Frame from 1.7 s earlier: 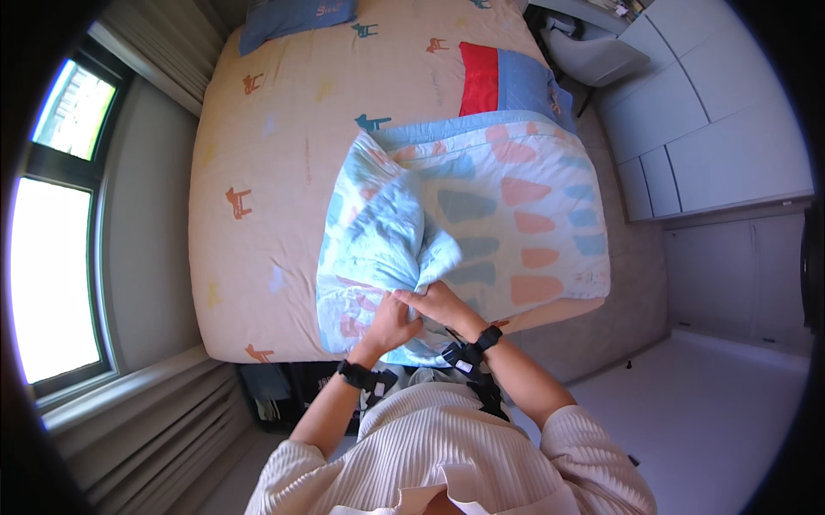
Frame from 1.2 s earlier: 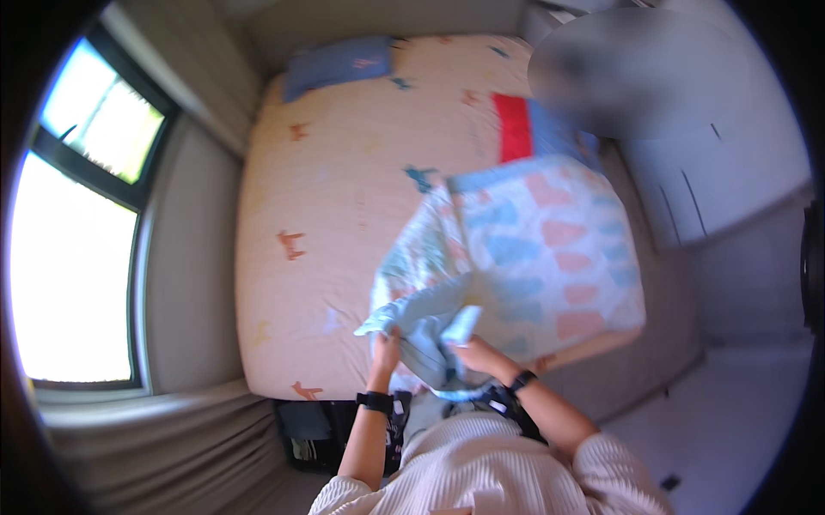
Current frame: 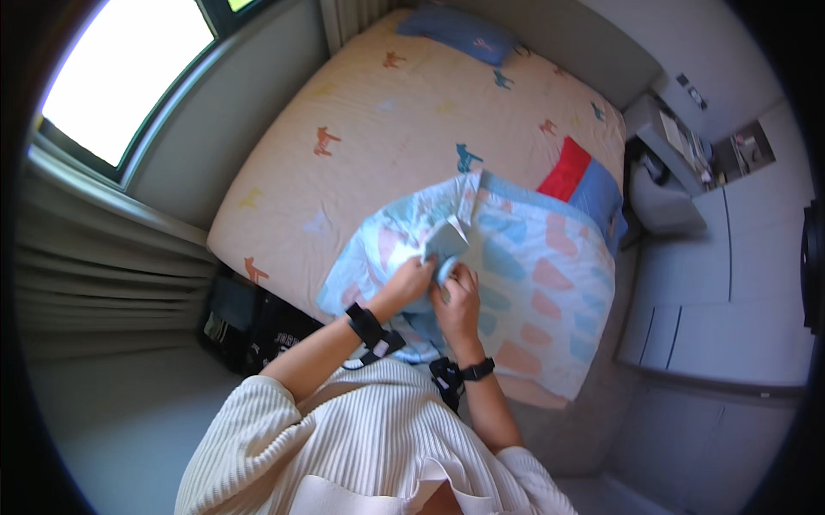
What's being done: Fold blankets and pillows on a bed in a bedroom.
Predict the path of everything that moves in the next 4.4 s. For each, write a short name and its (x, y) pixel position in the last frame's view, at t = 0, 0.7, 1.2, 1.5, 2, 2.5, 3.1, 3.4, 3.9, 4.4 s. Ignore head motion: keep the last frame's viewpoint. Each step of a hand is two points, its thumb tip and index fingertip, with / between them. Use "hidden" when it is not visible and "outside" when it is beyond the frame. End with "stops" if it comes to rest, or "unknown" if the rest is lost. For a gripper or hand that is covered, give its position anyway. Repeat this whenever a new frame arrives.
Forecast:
white quilt with pastel patches and blue trim: (477, 270) (487, 282) (491, 277) (480, 273) (469, 274) (430, 222) (402, 210) (406, 212) (415, 221) (412, 249)
left hand: (434, 264)/(432, 266) (439, 290)/(446, 266) (412, 294)/(420, 275) (421, 334)/(432, 317) (346, 167)/(347, 163) (236, 191)/(237, 195) (339, 178)/(353, 168) (333, 195)/(344, 189) (278, 219)/(281, 210) (329, 169)/(328, 166)
right hand: (437, 285)/(444, 278) (447, 288)/(442, 279) (443, 291)/(446, 279) (440, 293)/(440, 281) (470, 351)/(472, 346) (439, 355)/(442, 353) (407, 276)/(418, 267) (361, 301)/(361, 301) (400, 267)/(402, 268) (509, 212)/(519, 210)

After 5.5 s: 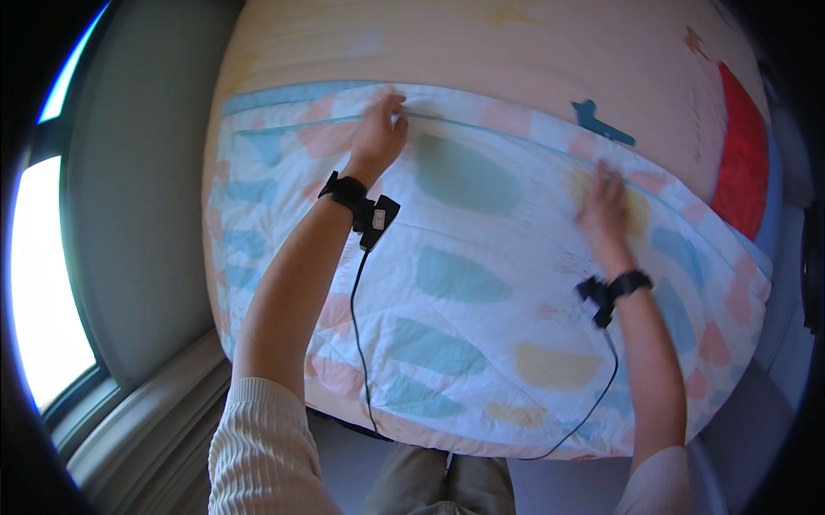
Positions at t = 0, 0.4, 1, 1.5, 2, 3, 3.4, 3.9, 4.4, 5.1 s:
white quilt with pastel patches and blue trim: (464, 270) (449, 268) (453, 257) (443, 265) (441, 262) (571, 257) stops
left hand: (404, 117)/(400, 100) (279, 104)/(270, 125) (268, 94)/(261, 90) (232, 227)/(230, 234) (241, 344)/(240, 347) (375, 374)/(372, 358) (449, 413)/(453, 408) unknown
right hand: (579, 211)/(607, 163) (549, 219)/(582, 177) (544, 215)/(578, 183) (543, 213)/(575, 183) (551, 210)/(578, 175) (502, 445)/(503, 436) (568, 506)/(572, 495) outside outside unknown

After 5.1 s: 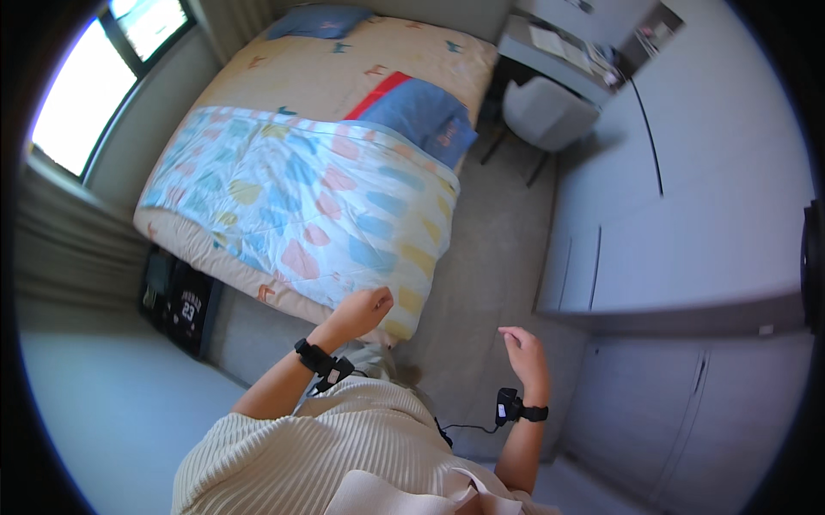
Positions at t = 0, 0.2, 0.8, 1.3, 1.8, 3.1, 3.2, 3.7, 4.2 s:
white quilt with pastel patches and blue trim: (297, 200) (297, 200) (297, 200) (303, 244) (337, 229) (350, 215) (346, 221) (330, 211) (276, 147)
left hand: (391, 304)/(388, 304) (383, 302)/(382, 302) (400, 247)/(402, 253) (451, 256)/(450, 258) (436, 327)/(428, 333) (444, 366)/(443, 360) (443, 361)/(445, 352) (448, 335)/(452, 336) (314, 403)/(275, 386)
right hand: (509, 336)/(505, 330) (485, 299)/(483, 289) (451, 206)/(449, 201) (417, 181)/(417, 172) (437, 142)/(438, 148) (489, 177)/(484, 178) (498, 163)/(493, 166) (501, 195)/(509, 196) outside

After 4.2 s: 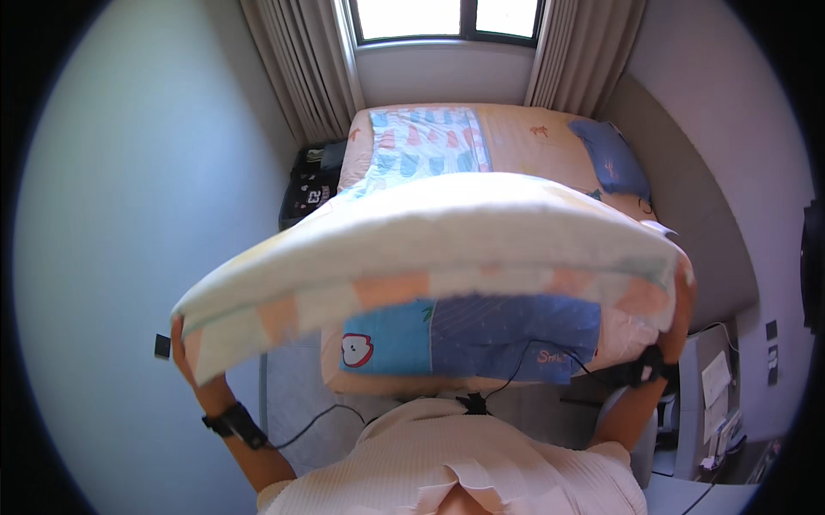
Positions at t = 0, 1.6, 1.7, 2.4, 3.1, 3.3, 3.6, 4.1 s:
white quilt with pastel patches and blue trim: (432, 212) (411, 202) (419, 193) (399, 182) stops
left hand: (184, 326)/(191, 304) (277, 72)/(285, 78) (279, 54)/(284, 61) (226, 286)/(234, 297) (155, 269)/(160, 273) (170, 245)/(174, 251) (195, 218)/(199, 223) (223, 208)/(226, 212)
right hand: (678, 269)/(667, 258) (574, 88)/(566, 91) (571, 73)/(566, 75) (397, 255)/(400, 254) (238, 229)/(243, 225) (338, 148)/(347, 147) (627, 357)/(638, 370) outside

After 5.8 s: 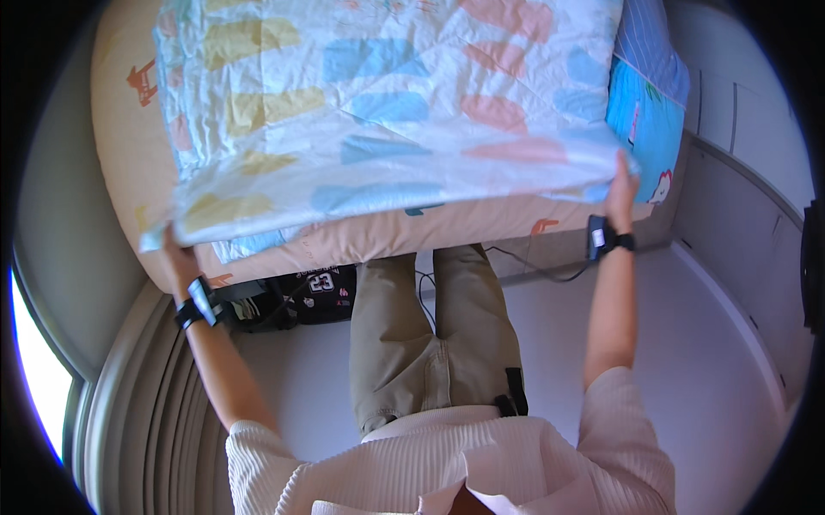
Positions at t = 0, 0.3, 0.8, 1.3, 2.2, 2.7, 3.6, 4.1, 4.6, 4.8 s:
white quilt with pastel patches and blue trim: (387, 116) (397, 117) (403, 113) (395, 78) (426, 195) (407, 97) (429, 111) (424, 116) (413, 106) (415, 112)
left hand: (184, 235)/(169, 220) (191, 246)/(181, 233) (218, 246)/(225, 247) (197, 255)/(199, 252) (109, 277)/(64, 275) (423, 244)/(449, 170) (463, 197)/(484, 148) (484, 175)/(465, 139) (468, 156)/(442, 118) (488, 204)/(464, 147)
right hand: (621, 155)/(612, 153) (620, 157)/(618, 157) (599, 211)/(594, 211) (593, 205)/(591, 201) (682, 249)/(685, 240) (496, 253)/(537, 243) (519, 199)/(573, 176) (507, 179)/(531, 135) (485, 145)/(495, 117) (479, 148)/(491, 104)

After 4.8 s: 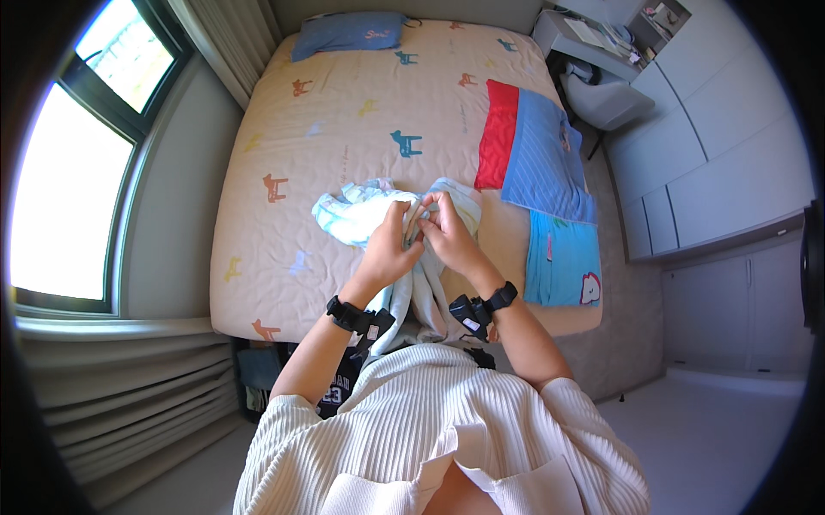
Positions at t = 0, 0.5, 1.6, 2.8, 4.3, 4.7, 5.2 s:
white quilt with pastel patches and blue trim: (406, 232) (400, 235) (381, 231) (404, 233) (399, 250) (394, 265) (399, 256)
left hand: (421, 233)/(410, 211) (414, 227)/(403, 214) (401, 251)/(384, 236) (242, 266)/(240, 261) (355, 366)/(351, 354) (354, 355)/(359, 366) (344, 368)/(344, 372)
right hand: (420, 221)/(421, 205) (425, 226)/(416, 209) (402, 205)/(397, 226) (650, 139)/(627, 165) (508, 325)/(510, 329) (458, 265)/(466, 264) (477, 295)/(483, 304)

